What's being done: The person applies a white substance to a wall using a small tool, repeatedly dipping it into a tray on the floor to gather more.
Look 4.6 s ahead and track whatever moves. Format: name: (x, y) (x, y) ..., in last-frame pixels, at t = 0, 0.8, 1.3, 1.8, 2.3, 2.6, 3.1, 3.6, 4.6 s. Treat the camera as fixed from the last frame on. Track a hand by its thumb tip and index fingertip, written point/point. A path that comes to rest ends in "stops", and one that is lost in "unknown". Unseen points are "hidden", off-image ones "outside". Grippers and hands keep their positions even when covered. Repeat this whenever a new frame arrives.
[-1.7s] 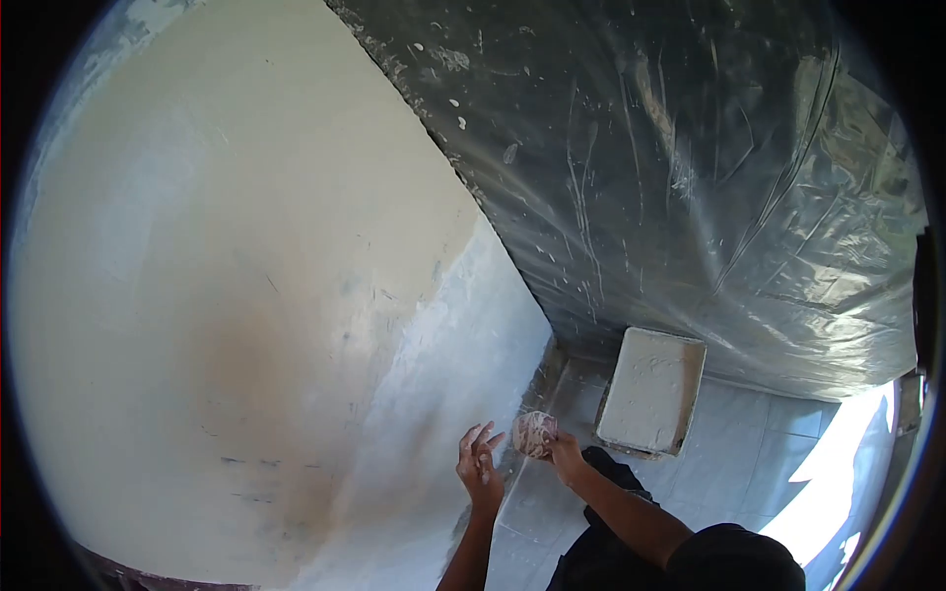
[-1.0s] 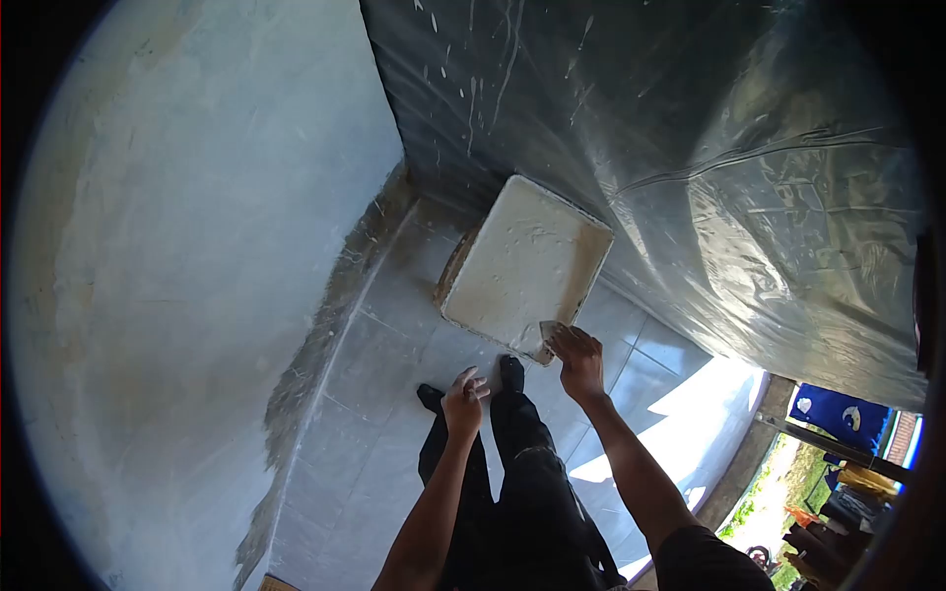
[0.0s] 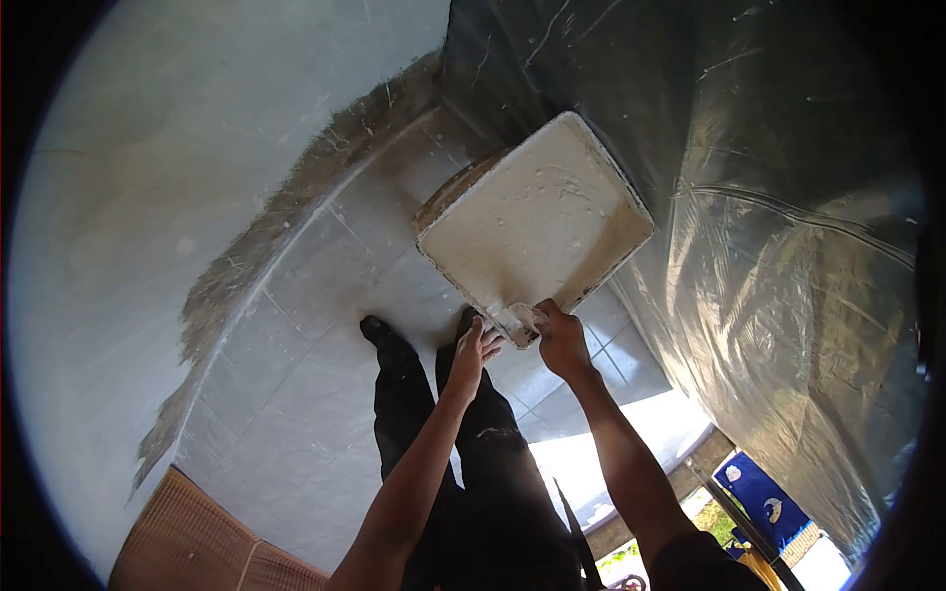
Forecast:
small plaster-covered pink scraper: (517, 322) (512, 325) (556, 332) hidden hidden hidden hidden hidden hidden
left hand: (473, 317)/(491, 317) (473, 318)/(483, 313) (450, 315)/(449, 302) unknown
right hand: (543, 324)/(536, 311) (528, 330)/(522, 317) (576, 344)/(567, 312) unknown

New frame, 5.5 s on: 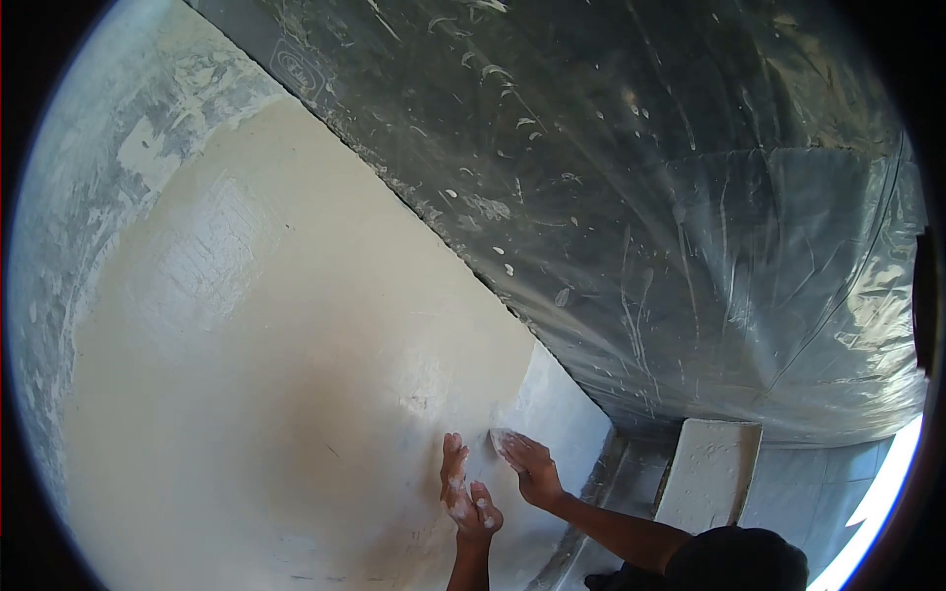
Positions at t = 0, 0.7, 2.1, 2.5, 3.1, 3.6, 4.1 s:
small plaster-covered pink scraper: (503, 443) (523, 354) (463, 510) (502, 403) (425, 390) (615, 532) (716, 525)
left hand: (475, 484)/(464, 449) (469, 484)/(458, 452) (409, 579)/(396, 550) outside/(392, 580) unknown
right hand: (515, 459)/(501, 444) (529, 374)/(523, 349) (465, 525)/(458, 506) (501, 421)/(503, 393) (434, 413)/(423, 384) (622, 535)/(621, 529) (723, 519)/(721, 514)

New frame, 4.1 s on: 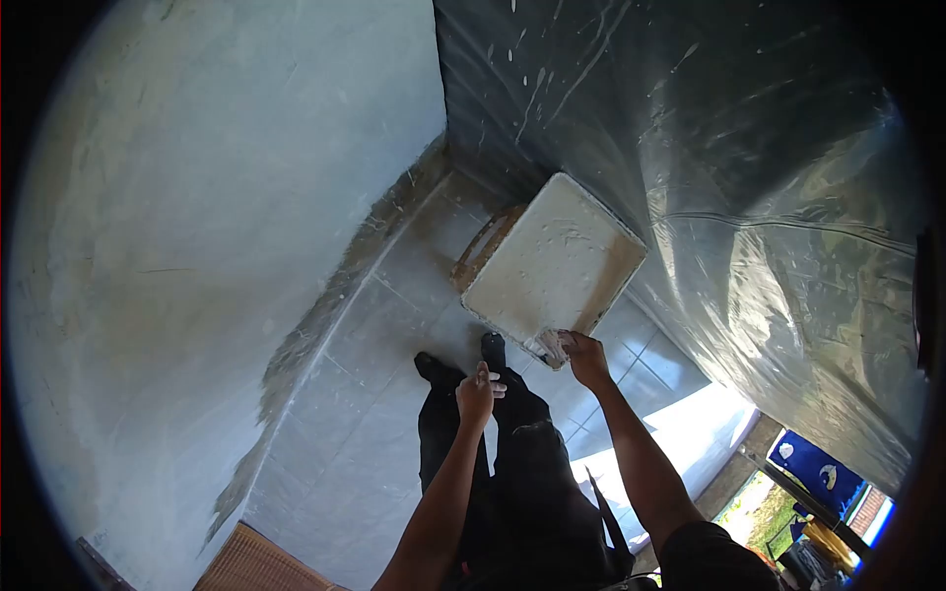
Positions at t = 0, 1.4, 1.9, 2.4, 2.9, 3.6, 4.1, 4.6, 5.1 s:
small plaster-covered pink scraper: (551, 347) (539, 334) (581, 338) outside hidden (50, 243) (55, 261) hidden hidden
left hand: (487, 372)/(496, 378) (494, 339)/(509, 340) (466, 341)/(471, 321) unknown
right hand: (564, 345)/(561, 334) (547, 333)/(542, 322) (599, 352)/(579, 315) outside unknown

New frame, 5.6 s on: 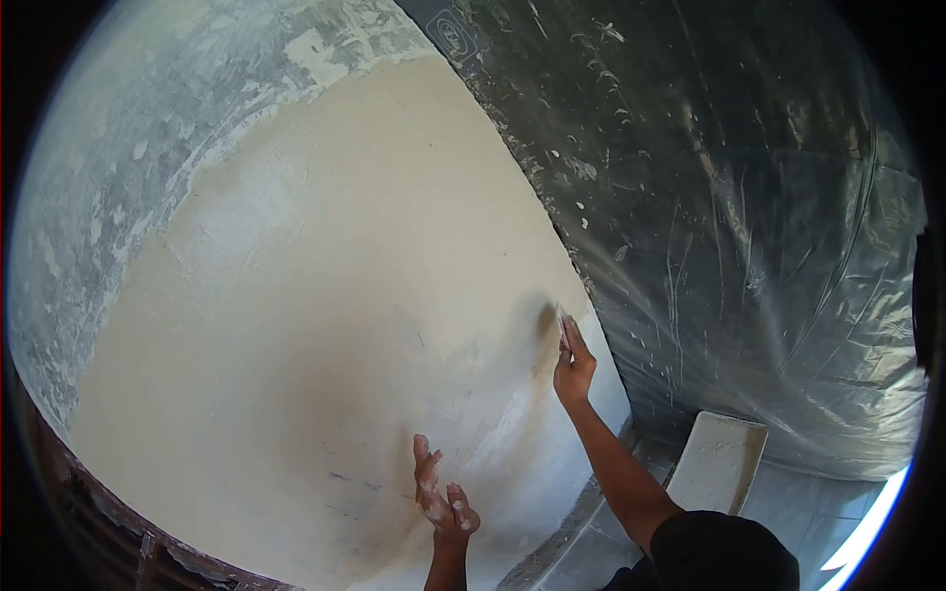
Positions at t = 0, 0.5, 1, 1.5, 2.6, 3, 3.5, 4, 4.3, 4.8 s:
small plaster-covered pink scraper: (563, 328) (522, 276) (502, 317) (499, 487) (521, 366) (562, 289) (491, 439) (449, 523) (527, 286) (467, 485)
left hand: (452, 490)/(439, 459) (449, 474)/(431, 444) (447, 474)/(425, 441) (457, 468)/(437, 435) (455, 482)/(442, 448) (448, 494)/(433, 462) (426, 514)/(411, 483) (409, 528)/(399, 498) (409, 544)/(400, 516) (414, 527)/(414, 498)
right hand: (565, 346)/(566, 319) (537, 299)/(527, 271) (532, 341)/(511, 318) (526, 484)/(502, 482) (537, 388)/(522, 363) (573, 304)/(566, 280) (512, 457)/(499, 445) (481, 525)/(459, 511) (538, 306)/(534, 281) (493, 498)/(473, 491)

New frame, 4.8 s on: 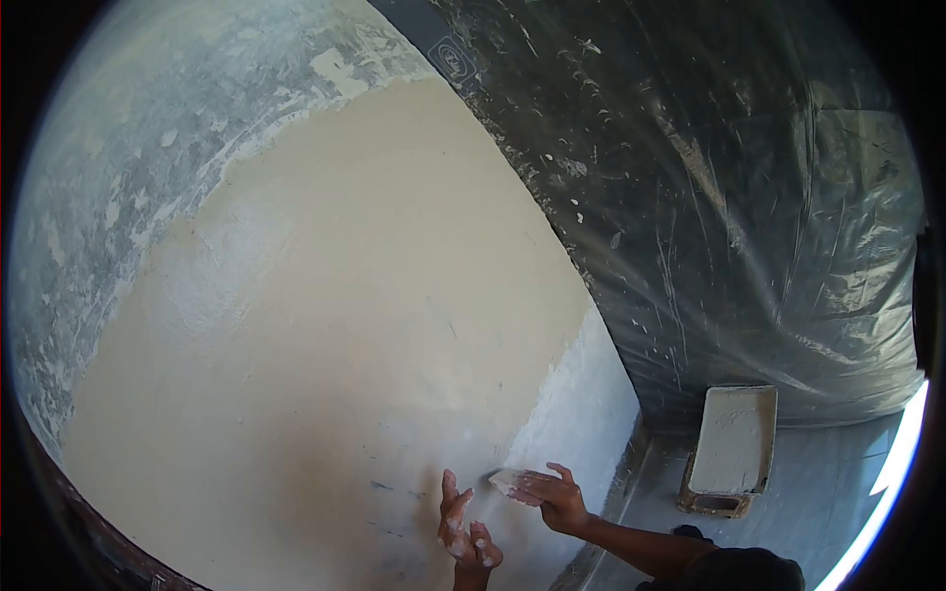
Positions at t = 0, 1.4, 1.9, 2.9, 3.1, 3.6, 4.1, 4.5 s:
small plaster-covered pink scraper: (510, 482) (539, 477) (530, 300) (552, 407) (569, 336) (609, 508) (741, 480) (743, 492)
right hand: (538, 491)/(518, 485) (570, 472)/(548, 465) (550, 321)/(535, 297) (570, 429)/(561, 410) (569, 360)/(571, 336) (615, 510)/(610, 509) (745, 484)/(743, 474) (751, 501)/(743, 489)

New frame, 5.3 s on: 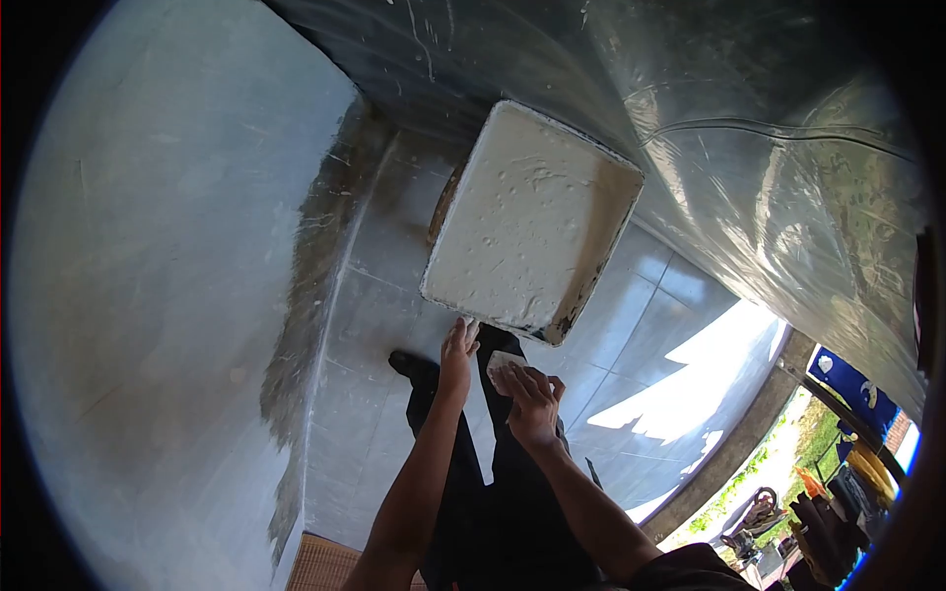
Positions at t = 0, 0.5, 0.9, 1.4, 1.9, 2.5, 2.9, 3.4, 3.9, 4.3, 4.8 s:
small plaster-covered pink scraper: (506, 372) (499, 323) (494, 317) (537, 302) (518, 315) hidden hidden hidden hidden hidden hidden
left hand: (456, 319)/(467, 316) (450, 318)/(471, 312) (444, 318)/(471, 312) (448, 322)/(468, 317) (386, 330)/(382, 294) unknown
right hand: (522, 393)/(506, 370) (520, 330)/(504, 316) (515, 324)/(502, 311) (546, 303)/(540, 290) (547, 330)/(526, 281) unknown

